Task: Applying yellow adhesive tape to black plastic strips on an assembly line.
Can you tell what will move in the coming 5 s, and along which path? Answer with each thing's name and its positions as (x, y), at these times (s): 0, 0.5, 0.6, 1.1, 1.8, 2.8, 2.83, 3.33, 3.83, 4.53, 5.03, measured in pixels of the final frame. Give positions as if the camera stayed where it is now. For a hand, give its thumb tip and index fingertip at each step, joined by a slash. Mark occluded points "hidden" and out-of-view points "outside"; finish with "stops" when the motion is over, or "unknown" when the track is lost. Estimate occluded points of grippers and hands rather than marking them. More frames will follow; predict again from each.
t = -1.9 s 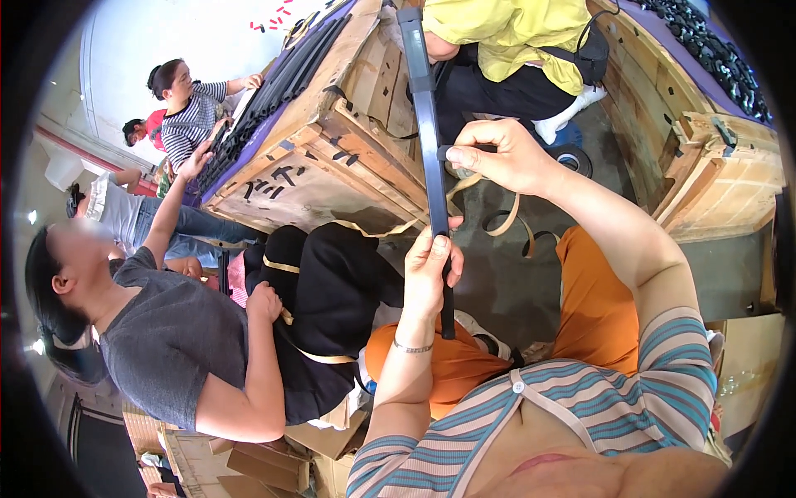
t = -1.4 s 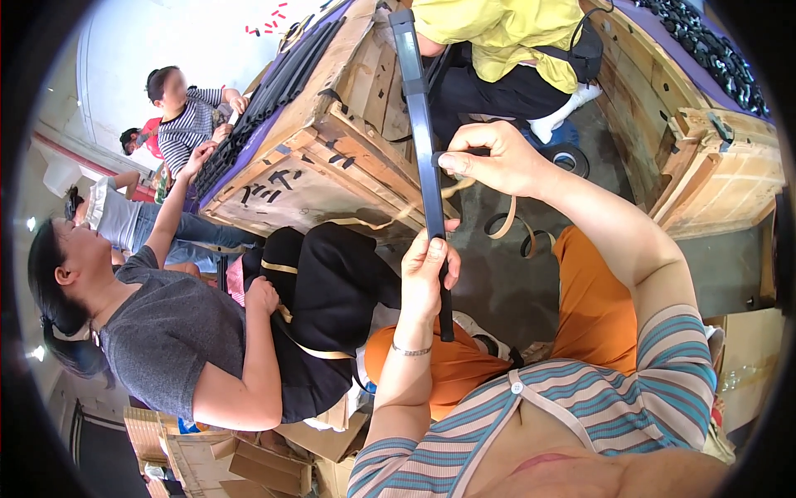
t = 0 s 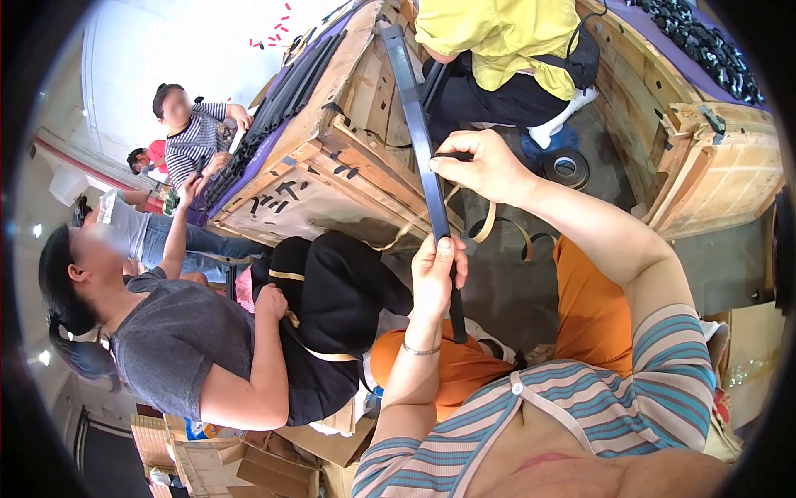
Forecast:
bundle of long black plastic strips: (427, 172) (409, 173) (406, 179) (409, 179) (367, 198) (379, 202) (379, 203) (404, 199) (405, 205) (396, 207) (426, 144)
black adhesive tape with yellow backing: (466, 174) (448, 173) (445, 178) (444, 179) (447, 177) (442, 181) (441, 181) (437, 189) (433, 198) (427, 189) (450, 130)
left hand: (445, 237)/(460, 245) (420, 252)/(433, 247) (423, 258)/(432, 249) (426, 254)/(437, 244) (391, 251)/(413, 250) (383, 267)/(431, 278) (384, 267)/(432, 280) (403, 257)/(442, 257) (404, 259)/(449, 270) (401, 265)/(436, 295) (453, 256)/(469, 255)
right hand: (434, 167)/(435, 169) (435, 167)/(439, 177) (433, 171)/(437, 181) (433, 172)/(435, 177) (436, 168)/(442, 174) (434, 178)/(443, 179) (433, 180)/(442, 182) (426, 199)/(420, 194) (414, 203)/(411, 206) (396, 194)/(384, 206) (430, 133)/(422, 142)

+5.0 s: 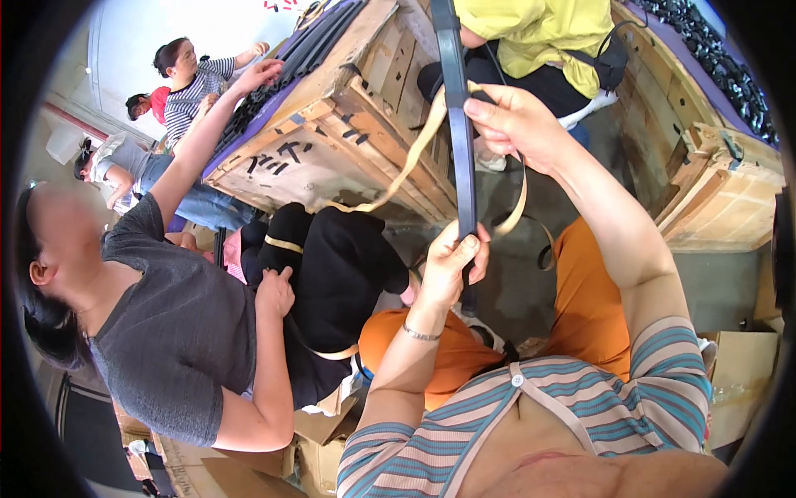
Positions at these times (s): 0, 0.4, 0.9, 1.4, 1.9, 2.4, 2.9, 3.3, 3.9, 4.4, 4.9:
bundle of long black plastic strips: (459, 115) (389, 127) (385, 153) (413, 133) (422, 131) (424, 129) (427, 129) (426, 127) (411, 122) (402, 130) (411, 134)
black adhesive tape with yellow backing: (488, 105) (470, 228) (463, 230) (461, 176) (466, 171) (467, 170) (468, 169) (469, 164) (460, 163) (466, 162) (467, 162)
left hand: (472, 236)/(486, 237) (438, 205)/(444, 207) (442, 203)/(441, 205) (443, 220)/(449, 231) (446, 222)/(453, 234) (445, 223)/(457, 233) (446, 223)/(458, 235) (449, 223)/(458, 242) (432, 218)/(436, 219) (421, 235)/(441, 227) (421, 226)/(444, 224)
right hand: (466, 104)/(455, 113) (464, 236)/(475, 245) (458, 225)/(465, 236) (451, 173)/(458, 181) (446, 168)/(460, 175) (448, 168)/(461, 175) (447, 171)/(457, 178) (442, 173)/(451, 173) (449, 161)/(457, 169) (456, 160)/(466, 169) (459, 161)/(469, 169)

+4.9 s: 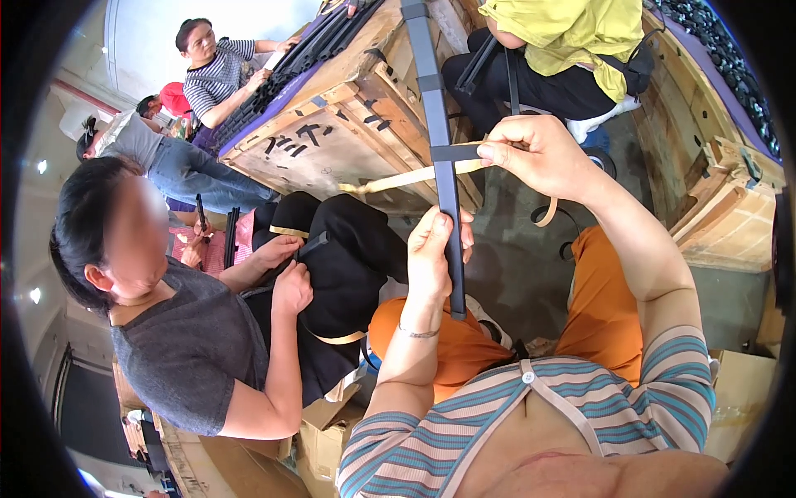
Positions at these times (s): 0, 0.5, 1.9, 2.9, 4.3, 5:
bundle of long black plastic strips: (437, 122) (409, 127) (400, 133) (418, 133) (433, 148) (420, 140)
black adhesive tape with yellow backing: (491, 154) (492, 158) (488, 155) (469, 175) (476, 209) (472, 170)
left hand: (441, 216)/(465, 215) (430, 222)/(450, 212) (413, 242)/(458, 229) (431, 229)/(465, 223) (397, 207)/(388, 202) (437, 207)/(439, 203)
right hand: (484, 153)/(493, 162) (487, 153)/(491, 164) (480, 163)/(496, 169) (453, 182)/(457, 182) (476, 209)/(476, 221) (468, 178)/(454, 146)

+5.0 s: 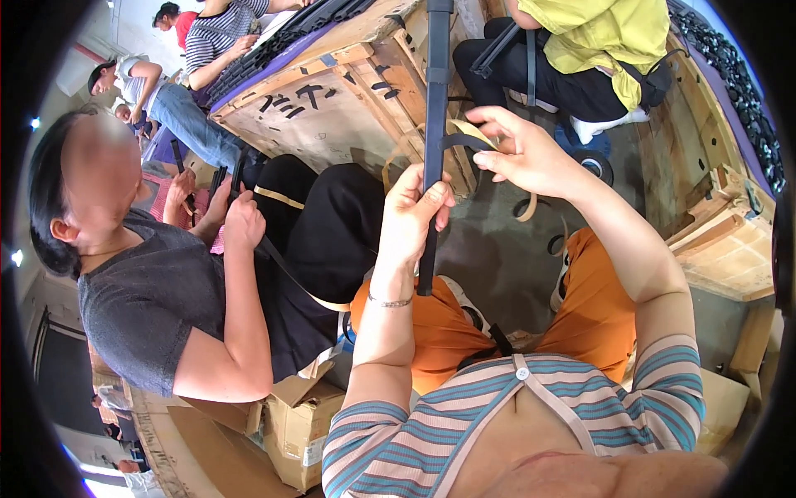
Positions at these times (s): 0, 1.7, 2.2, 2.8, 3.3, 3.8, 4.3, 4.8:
bundle of long black plastic strips: (435, 110) hidden (435, 119) (441, 109) (441, 110) (423, 105) (431, 110) (417, 114)
black adhesive tape with yellow backing: (485, 149) (469, 155) (468, 153) (471, 142) (480, 154) (490, 157) (499, 159) (503, 165)
right hand: (481, 156)/(469, 122) (445, 159)/(452, 162) (446, 160)/(449, 159) (448, 149)/(449, 140) (472, 155)/(492, 161) (482, 155)/(507, 167) (491, 158)/(520, 169) (491, 165)/(513, 175)

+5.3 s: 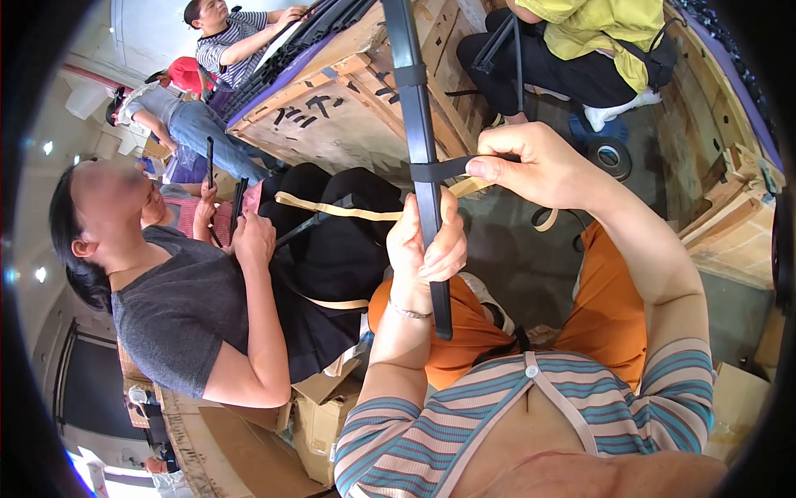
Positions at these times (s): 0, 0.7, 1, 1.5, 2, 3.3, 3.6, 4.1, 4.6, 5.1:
bundle of long black plastic strips: (418, 122) (419, 134) (433, 147) (424, 133) (465, 74) (410, 125) (422, 125) (424, 125) (425, 125) (445, 85)
black adhesive tape with yellow backing: (488, 166) (469, 169) (481, 192) (459, 159) (496, 110) (464, 183) (461, 189) (461, 191) (467, 184) (481, 149)
left hand: (399, 193)/(442, 219) (405, 200)/(456, 211) (405, 227)/(473, 251) (419, 198)/(443, 231) (453, 230)/(489, 247) (426, 203)/(451, 207) (420, 207)/(460, 209) unknown
right hand: (474, 169)/(501, 174) (456, 179)/(461, 188) (444, 155)/(447, 179) (439, 173)/(412, 179) (476, 118)/(460, 123) (457, 182)/(472, 198) (453, 190)/(471, 202) (452, 194)/(467, 205) (450, 188)/(457, 190) (463, 150)/(471, 154)

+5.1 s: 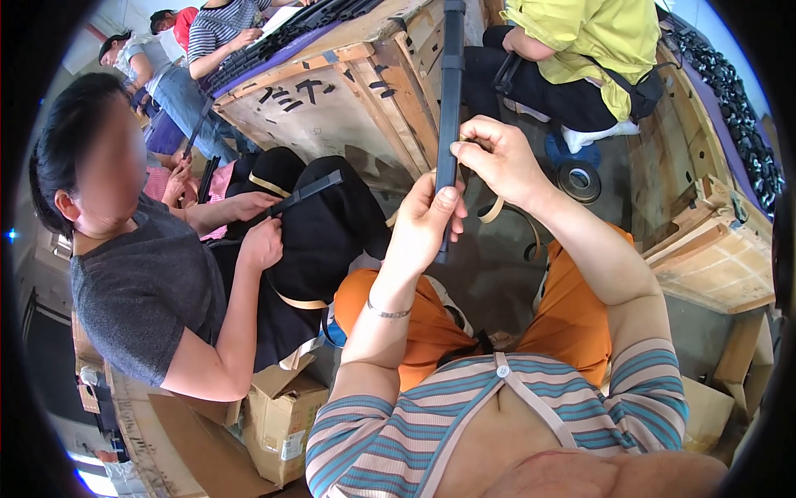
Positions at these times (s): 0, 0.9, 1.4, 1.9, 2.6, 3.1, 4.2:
bundle of long black plastic strips: (450, 85) (396, 94) (409, 87) (421, 81) (447, 90) (373, 80) (411, 85)
black adhesive tape with yellow backing: (473, 149) (453, 164) (468, 174) (469, 164) (469, 177) (478, 169) (461, 167)
left hand: (453, 185)/(459, 190) (415, 204)/(430, 196) (421, 200)/(435, 195) (420, 204)/(449, 200) (455, 206)/(449, 194) (399, 199)/(407, 181) (400, 210)/(439, 209)
right hand: (456, 147)/(463, 152) (443, 163)/(453, 176) (459, 176)/(474, 181) (460, 165)/(468, 175) (439, 174)/(439, 165) (472, 171)/(493, 181) (458, 173)/(459, 165)

